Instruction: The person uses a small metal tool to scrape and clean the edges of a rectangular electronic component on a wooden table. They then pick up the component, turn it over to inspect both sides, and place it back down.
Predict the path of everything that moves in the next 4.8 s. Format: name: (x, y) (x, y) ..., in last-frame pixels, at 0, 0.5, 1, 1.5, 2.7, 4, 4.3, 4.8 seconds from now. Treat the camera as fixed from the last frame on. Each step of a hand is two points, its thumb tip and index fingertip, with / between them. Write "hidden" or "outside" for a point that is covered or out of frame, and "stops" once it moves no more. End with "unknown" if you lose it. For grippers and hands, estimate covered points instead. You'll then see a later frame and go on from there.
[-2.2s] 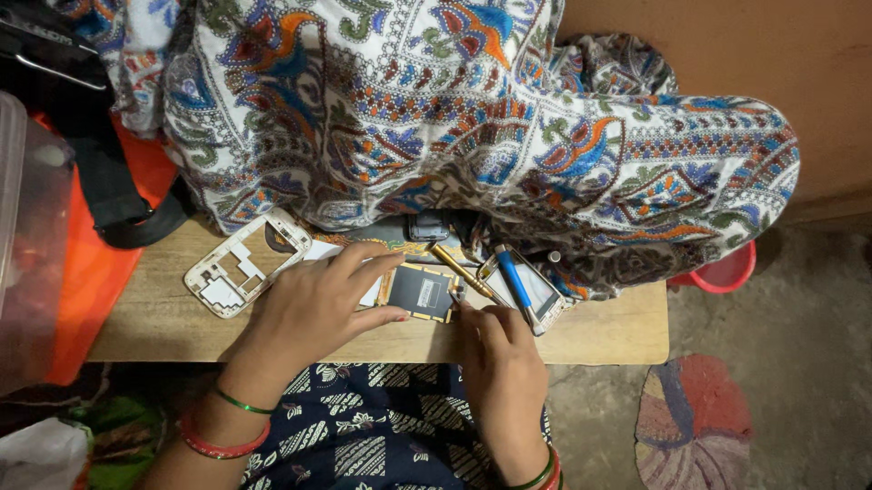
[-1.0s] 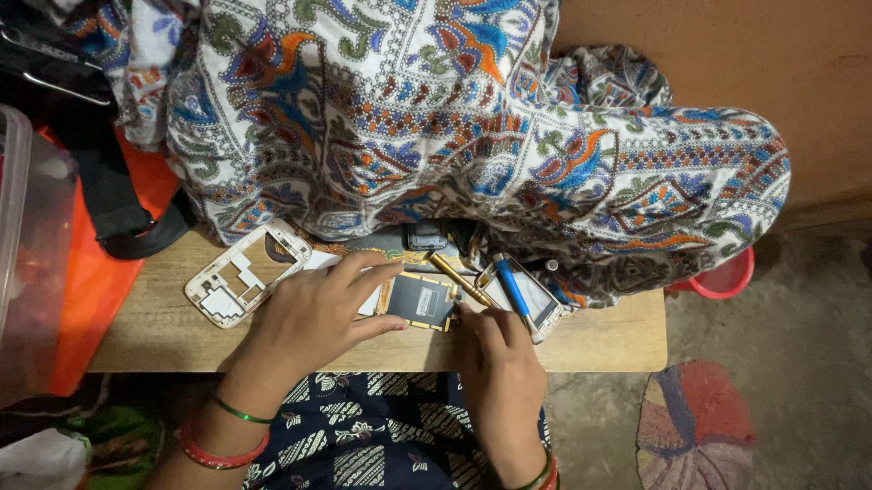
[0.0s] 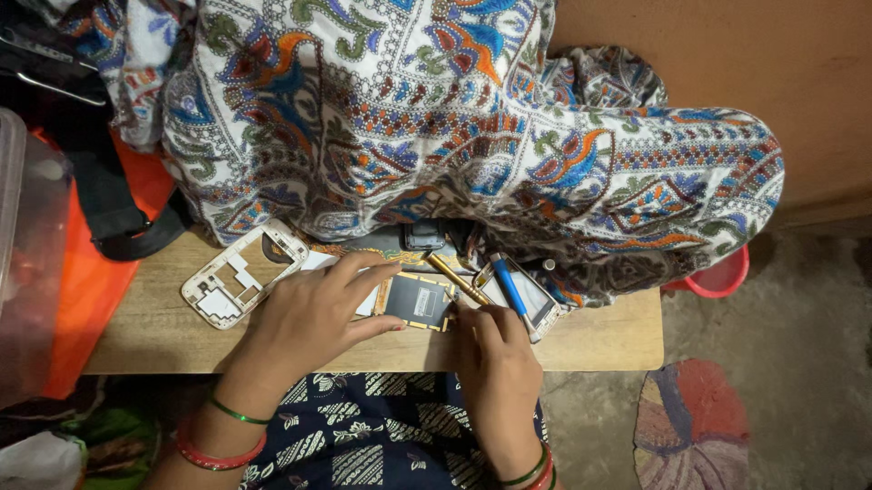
right hand: (462, 328)/(465, 311) (464, 333)/(462, 310) (462, 330)/(463, 309) (461, 336)/(459, 311) (467, 328)/(468, 306) (477, 329)/(483, 320) (466, 327)/(475, 320) (464, 326)/(471, 317)

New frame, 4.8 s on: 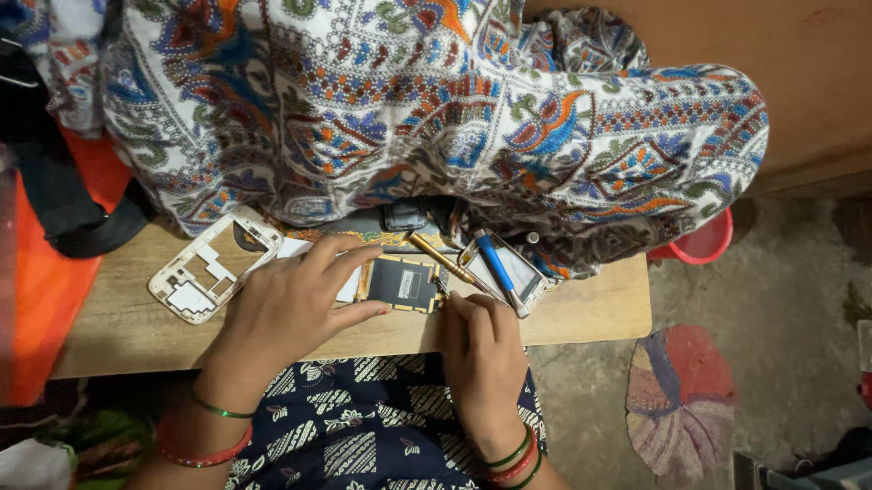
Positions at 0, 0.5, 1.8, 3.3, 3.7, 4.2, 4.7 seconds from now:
small metal tweezers: (444, 291) (440, 289) (440, 288) (433, 306) (420, 302) (463, 283) (429, 281)
left hand: (385, 311)/(366, 248) (383, 312)/(364, 248) (384, 311)/(367, 247) (384, 314)/(363, 250) (385, 311)/(368, 249) (377, 305)/(373, 251) (370, 293)/(371, 260)
right hand: (451, 308)/(457, 298) (447, 312)/(451, 300) (447, 312)/(456, 299) (444, 323)/(453, 305) (432, 320)/(433, 302) (473, 302)/(479, 287) (439, 299)/(437, 262)

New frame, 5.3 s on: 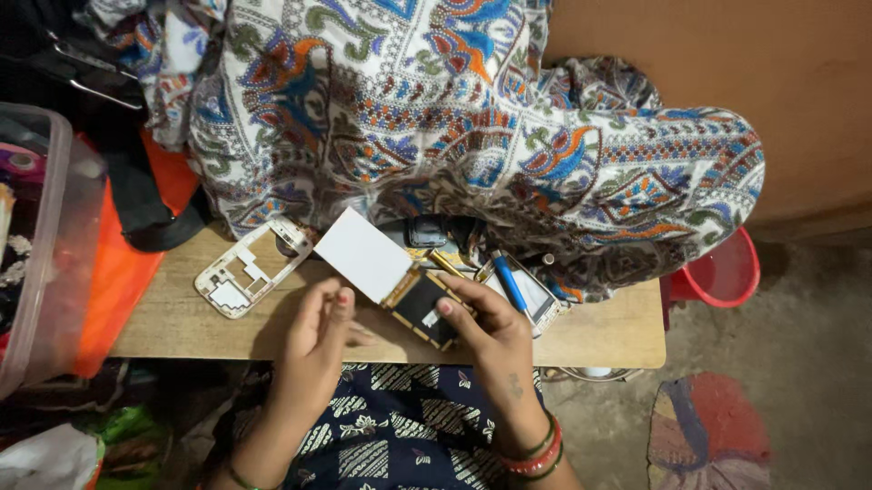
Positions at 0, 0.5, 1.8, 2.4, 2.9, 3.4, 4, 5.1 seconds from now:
phone circuit board with attached LCD screen: (398, 289) (420, 320) (418, 315) (409, 294) (409, 283) (417, 286) (419, 298) (425, 297)
left hand: (347, 296)/(353, 283) (363, 289)/(383, 270) (405, 328)/(407, 282) (401, 299)/(391, 281) (398, 295)/(395, 287) (409, 313)/(402, 257) (413, 326)/(409, 268) (417, 327)/(414, 259)
right hand: (444, 306)/(443, 281) (472, 370)/(475, 328) (458, 376)/(456, 350) (432, 268)/(438, 229) (408, 284)/(436, 242) (426, 303)/(444, 245) (436, 321)/(437, 267) (457, 317)/(454, 271)

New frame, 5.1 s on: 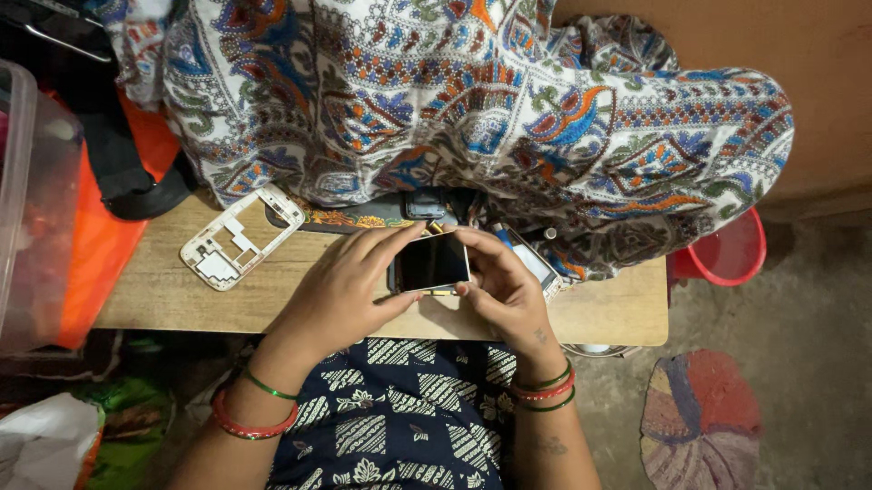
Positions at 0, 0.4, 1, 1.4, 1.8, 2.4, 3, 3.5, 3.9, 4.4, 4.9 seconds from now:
phone circuit board with attached LCD screen: (429, 264) (421, 258) (420, 266) (424, 260) (415, 261) (413, 261) (402, 271) (405, 264) stops
left hand: (419, 297)/(419, 221) (410, 295)/(393, 205) (412, 322)/(409, 230) (406, 314)/(402, 218) (386, 274)/(400, 245) (381, 276)/(398, 243) (383, 265)/(388, 243) (377, 255)/(388, 253) (386, 267)/(388, 251) stops
right hand: (462, 287)/(461, 236) (459, 281)/(458, 240) (414, 285)/(458, 227) (406, 284)/(459, 223) (388, 293)/(432, 227) (391, 306)/(433, 227) (394, 312)/(405, 243) (398, 306)/(427, 234) stops

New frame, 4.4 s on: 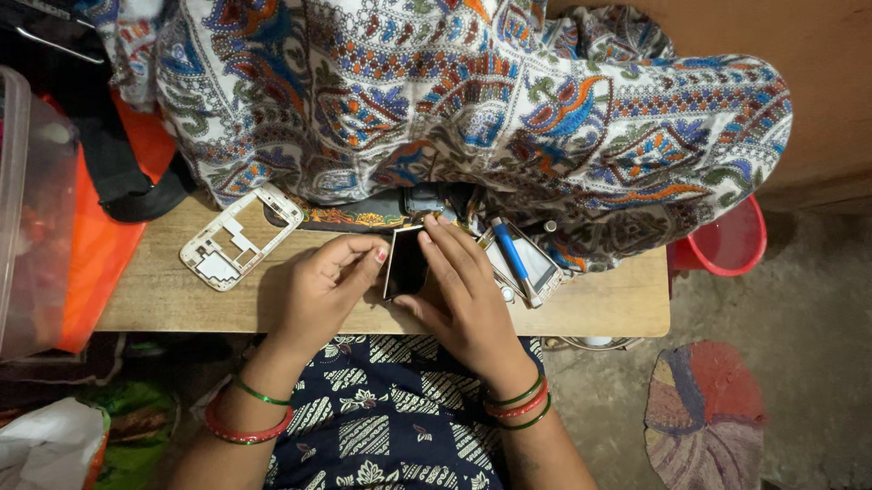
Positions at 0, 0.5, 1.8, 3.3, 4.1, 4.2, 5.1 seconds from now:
left hand: (380, 257)/(388, 251) (381, 261)/(386, 253) (399, 269)/(396, 264) (401, 264)/(396, 258) (372, 242)/(372, 240) (370, 240)/(373, 237) (378, 242)/(393, 244)
right hand: (402, 302)/(420, 234) (400, 304)/(425, 231) (416, 282)/(423, 237) (419, 279)/(417, 247) (432, 288)/(428, 247) (432, 288)/(429, 245) (423, 273)/(429, 255)

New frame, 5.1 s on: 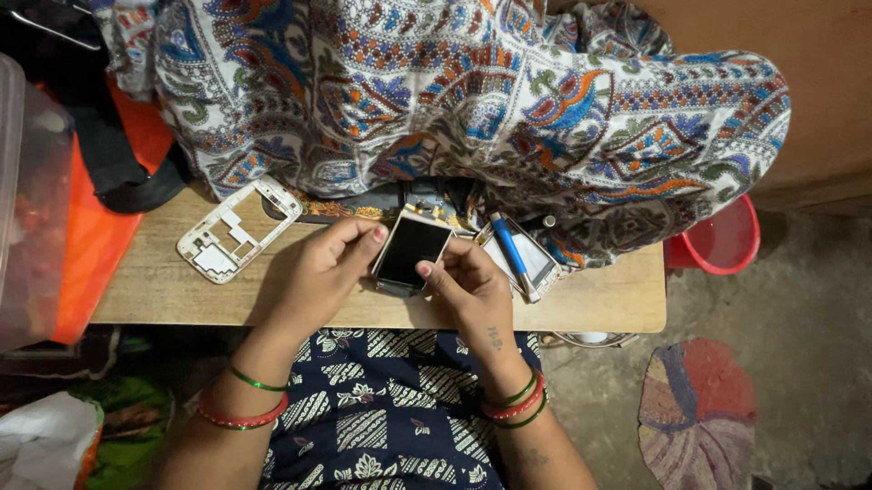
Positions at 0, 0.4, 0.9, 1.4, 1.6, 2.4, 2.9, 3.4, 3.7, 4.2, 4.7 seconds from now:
phone circuit board with attached LCD screen: (411, 253) (409, 256) (408, 252) (429, 255) (426, 272) (473, 277) (470, 252) (471, 253) (483, 276) (446, 255) (469, 287)
left hand: (378, 235)/(394, 237) (386, 242)/(385, 221) (381, 246)/(384, 213) (389, 252)/(390, 217) (393, 237)/(394, 202) (402, 306)/(426, 237) (412, 305)/(419, 252) (429, 307)/(420, 271) (434, 328)/(438, 282) (398, 295)/(406, 259) (423, 318)/(434, 279)
right hand: (424, 267)/(430, 249) (436, 303)/(433, 294) (451, 304)/(447, 291) (446, 298)/(456, 284) (454, 325)/(452, 305) (491, 319)/(495, 306) (485, 331)/(540, 254) (492, 309)/(491, 293) (488, 294)/(489, 311) (482, 267)/(474, 275) (503, 241)/(491, 268)

